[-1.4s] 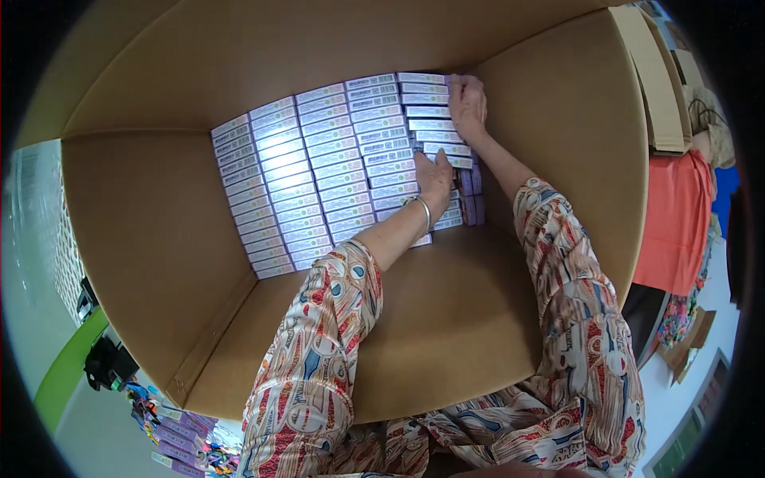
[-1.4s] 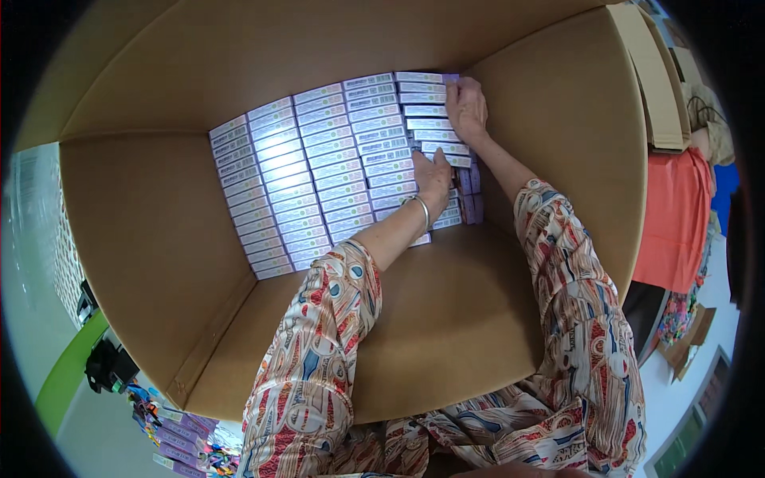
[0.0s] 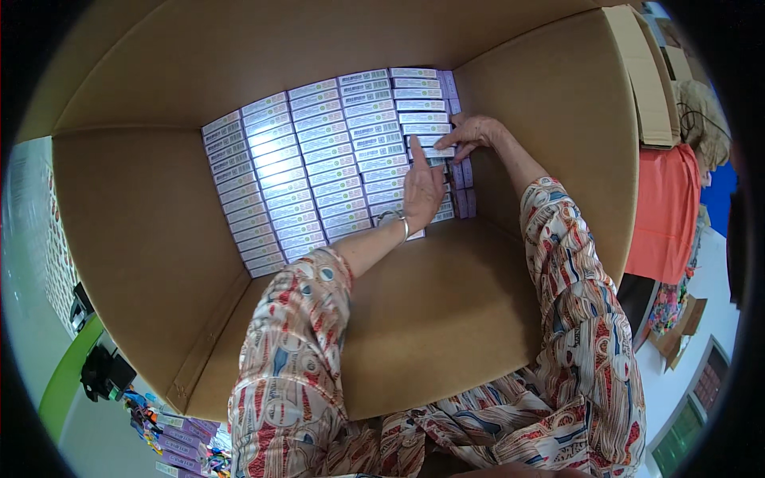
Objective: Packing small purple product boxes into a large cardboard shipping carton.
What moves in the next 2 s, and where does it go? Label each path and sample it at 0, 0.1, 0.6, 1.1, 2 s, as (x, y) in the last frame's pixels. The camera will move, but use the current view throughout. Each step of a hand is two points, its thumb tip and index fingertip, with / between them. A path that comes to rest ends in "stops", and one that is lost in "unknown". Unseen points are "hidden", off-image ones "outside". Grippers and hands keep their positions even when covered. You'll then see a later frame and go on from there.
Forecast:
left hand: (430, 165)/(411, 145) (423, 167)/(408, 145) (431, 174)/(453, 154) (432, 169)/(450, 146) (425, 160)/(438, 135)
right hand: (433, 147)/(439, 128) (429, 143)/(434, 133) (444, 79)/(437, 103) (437, 85)/(439, 83) (429, 87)/(445, 75)

